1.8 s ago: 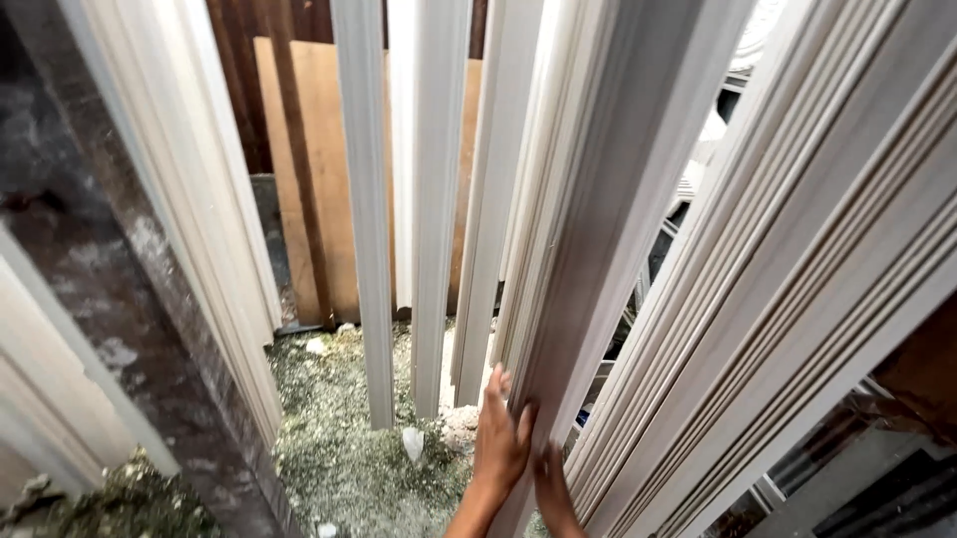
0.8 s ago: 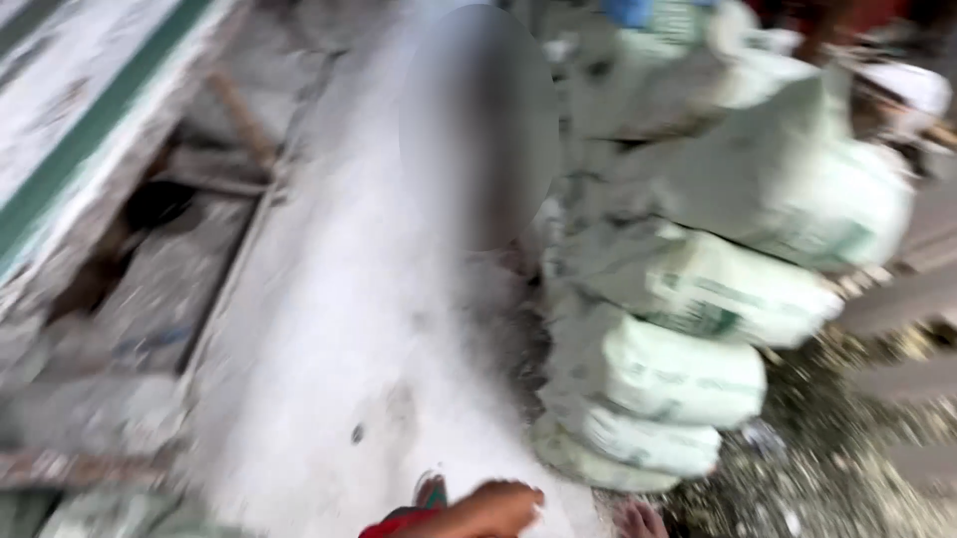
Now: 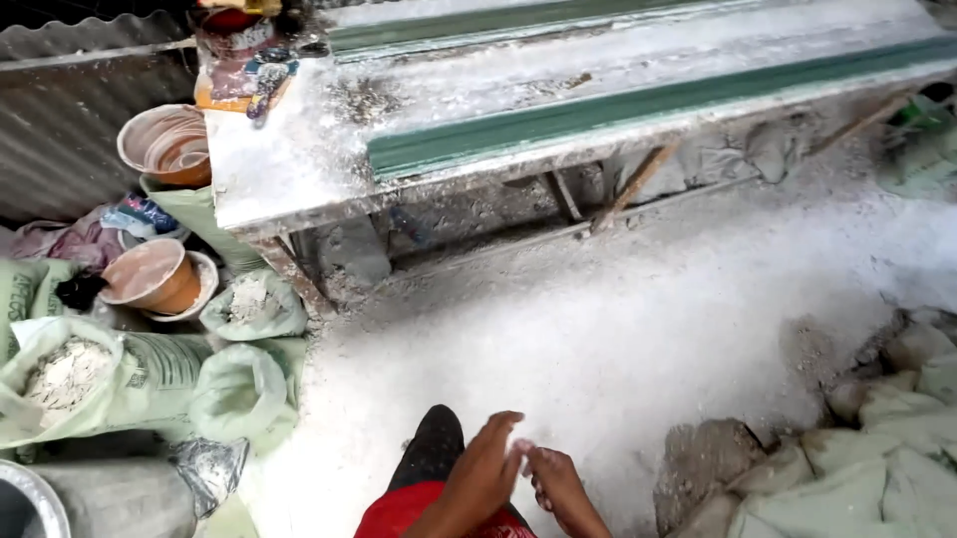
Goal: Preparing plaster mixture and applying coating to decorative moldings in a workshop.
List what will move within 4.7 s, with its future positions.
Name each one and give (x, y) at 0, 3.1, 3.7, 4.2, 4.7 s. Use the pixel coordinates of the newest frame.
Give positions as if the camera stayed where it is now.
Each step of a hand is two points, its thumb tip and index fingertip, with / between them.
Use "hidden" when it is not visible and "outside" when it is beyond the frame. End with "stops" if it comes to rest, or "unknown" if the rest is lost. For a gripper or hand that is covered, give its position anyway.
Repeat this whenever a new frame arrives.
right hand: (530, 447)/(531, 476) (609, 90)/(595, 107) (579, 101)/(577, 124) (594, 116)/(597, 126) (540, 102)/(537, 112)

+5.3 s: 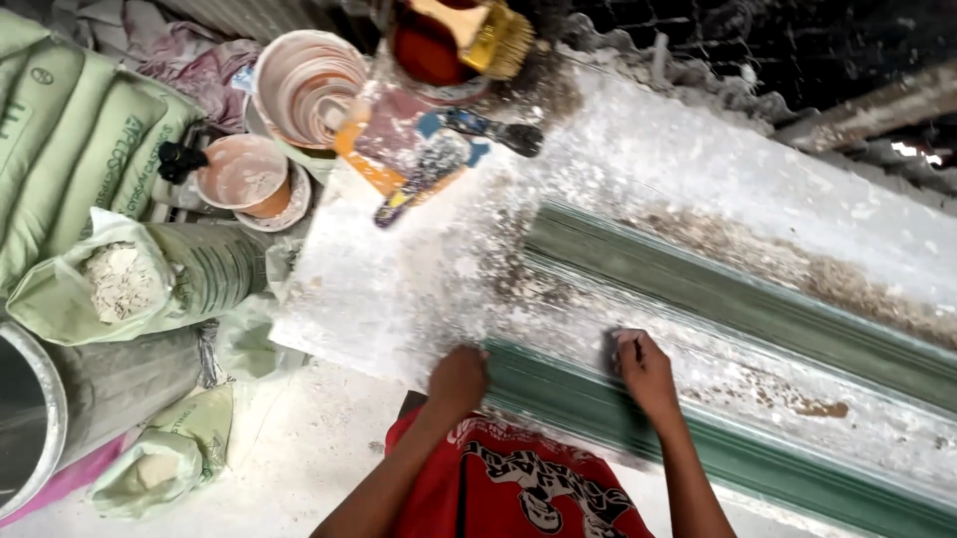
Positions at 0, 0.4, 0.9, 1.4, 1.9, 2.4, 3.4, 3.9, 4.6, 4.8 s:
orange plaster mixing bucket: (311, 90) (311, 90) (311, 90) (328, 107) (298, 87) (161, 111) (334, 274) (305, 305) stops
white plastic scoop: (335, 115) (335, 115) (335, 115) (334, 116) (302, 99) (164, 126) (269, 290) (288, 286) (317, 294) (318, 296)
left hand: (483, 357)/(476, 370) (401, 316)/(404, 311) (264, 213)/(244, 202) (320, 161)/(320, 174) (288, 143)/(287, 143) (163, 208)/(163, 198) (288, 380)/(292, 408) (233, 320)/(211, 260) (304, 281)/(293, 276) (310, 282)/(289, 281)
right hand: (624, 340)/(614, 343) (459, 286)/(447, 289) (402, 212)/(415, 186) (422, 220)/(437, 194) (425, 219)/(426, 182) (404, 215)/(395, 187) (314, 233)/(332, 218) (332, 327)/(315, 247) (324, 270)/(329, 268) (321, 278)/(328, 266)

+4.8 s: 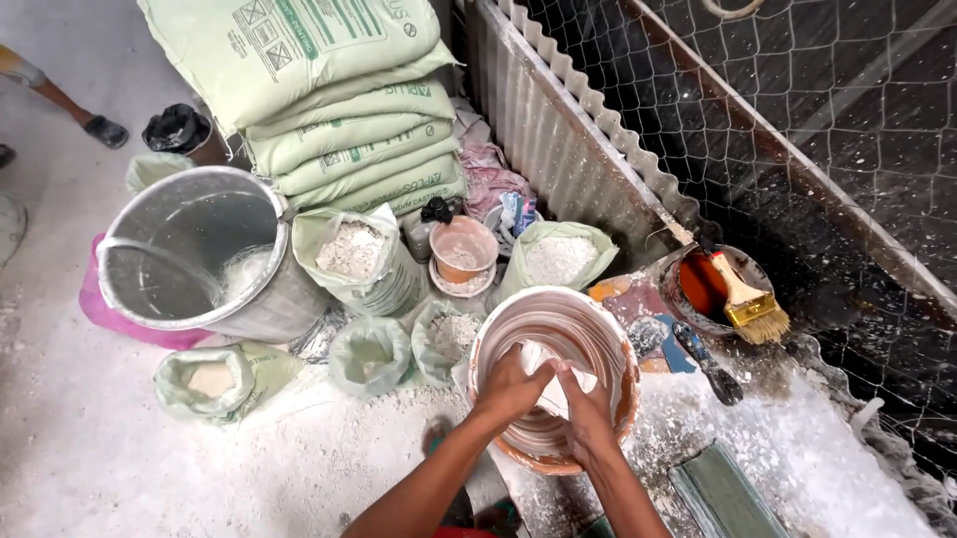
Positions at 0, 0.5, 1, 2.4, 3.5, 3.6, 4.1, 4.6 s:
white plastic scoop: (555, 380) (551, 379) (566, 389) (561, 365) (559, 374) (559, 374) (571, 373) (573, 369)
left hand: (552, 366)/(518, 350) (540, 364)/(543, 350) (586, 370)/(543, 343) (581, 377)/(548, 331) (572, 405)/(540, 360) (570, 404)/(540, 361) (566, 384)/(554, 348) (557, 345)/(544, 312)
right hand: (561, 369)/(560, 363) (583, 356)/(571, 364) (595, 369)/(570, 367) (602, 354)/(561, 359) (567, 400)/(570, 359) (571, 401)/(572, 361) (554, 403)/(580, 365) (559, 399)/(592, 365)

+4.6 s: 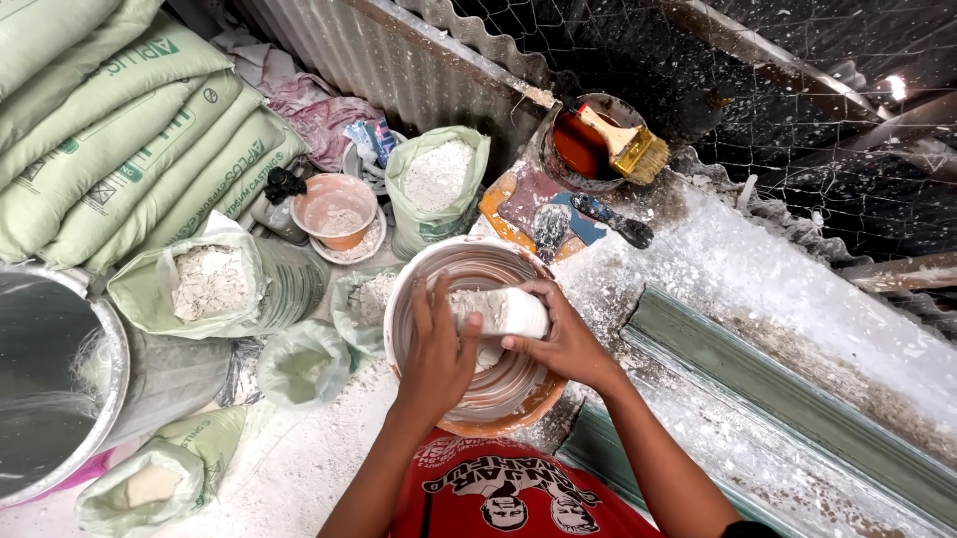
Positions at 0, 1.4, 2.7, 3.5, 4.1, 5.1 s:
white plastic scoop: (501, 314) (496, 317) (497, 327) (487, 328) (482, 312) (502, 336)
left hand: (474, 309)/(445, 274) (449, 302)/(447, 282) (446, 308)/(475, 307) (486, 364)/(464, 309) (459, 323)/(439, 288) (502, 338)/(485, 337)
right hand: (502, 347)/(517, 294) (510, 327)/(517, 291) (536, 269)/(494, 299) (498, 360)/(497, 298) (479, 349)/(492, 302) (491, 367)/(496, 312)

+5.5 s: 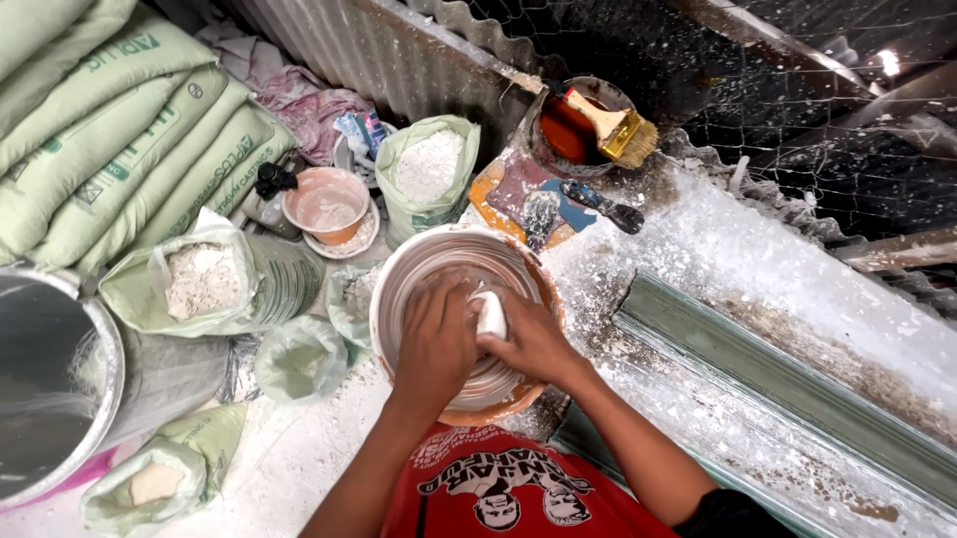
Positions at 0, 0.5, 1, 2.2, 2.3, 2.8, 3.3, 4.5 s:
white plastic scoop: (489, 315) (475, 309) (464, 304) (454, 299) (457, 306) (503, 269) (561, 272) (583, 269)
putty knife with purple and yellow handle: (538, 217) (539, 213) (542, 138) (418, 337) (406, 356) (348, 187) (498, 214) hidden
left hand: (483, 304)/(474, 287) (535, 271)/(541, 261) (517, 182)/(538, 120) (420, 427)/(417, 421) (417, 409)/(424, 393) (352, 247)/(354, 232) (474, 221)/(473, 207) (397, 328)/(381, 281)
right hand: (475, 345)/(485, 298) (474, 349)/(479, 331) (474, 330)/(487, 295) (466, 329)/(484, 258) (467, 338)/(481, 255) (528, 245)/(498, 265) (595, 255)/(580, 279) (484, 241)/(480, 203)

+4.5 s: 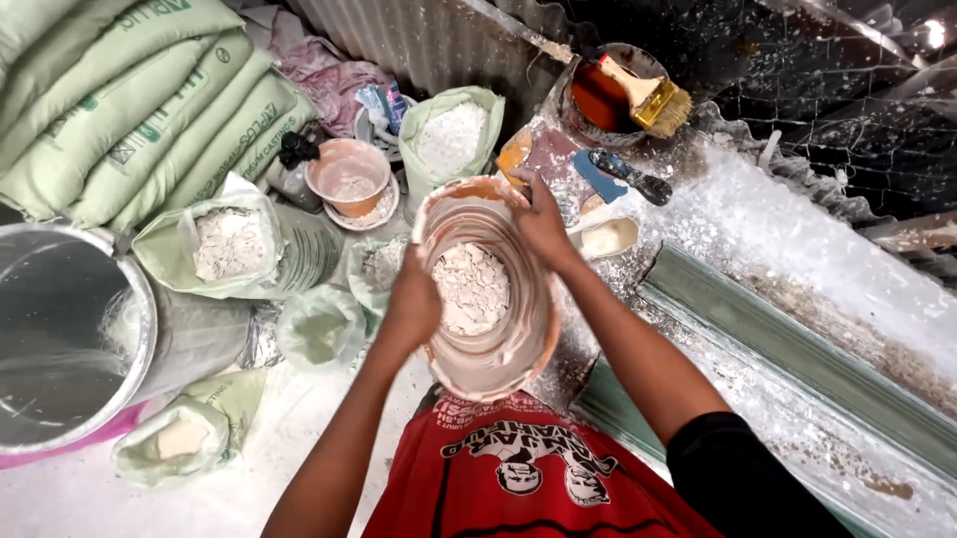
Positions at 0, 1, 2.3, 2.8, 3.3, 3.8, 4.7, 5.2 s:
orange plaster mixing bucket: (481, 288) (495, 276) (482, 290) (487, 298) (488, 299) (488, 290) (492, 312) (478, 313)
putty knife with purple and yellow handle: hidden hidden (559, 207) (534, 232) (504, 262) (462, 300) (468, 258) (538, 270)
left hand: (429, 289)/(413, 243) (466, 284)/(442, 245) (415, 299)/(393, 275) (419, 320)/(385, 291) (464, 261)/(483, 244) (463, 290)/(439, 281) (475, 291)/(470, 265) (544, 312)/(545, 284)
right hand: (515, 208)/(514, 169) (520, 235)/(542, 203) (516, 245)/(512, 217) (523, 225)/(516, 216) (524, 283)/(502, 271) (541, 227)/(533, 202) (551, 235)/(537, 227) (525, 210)/(508, 218)

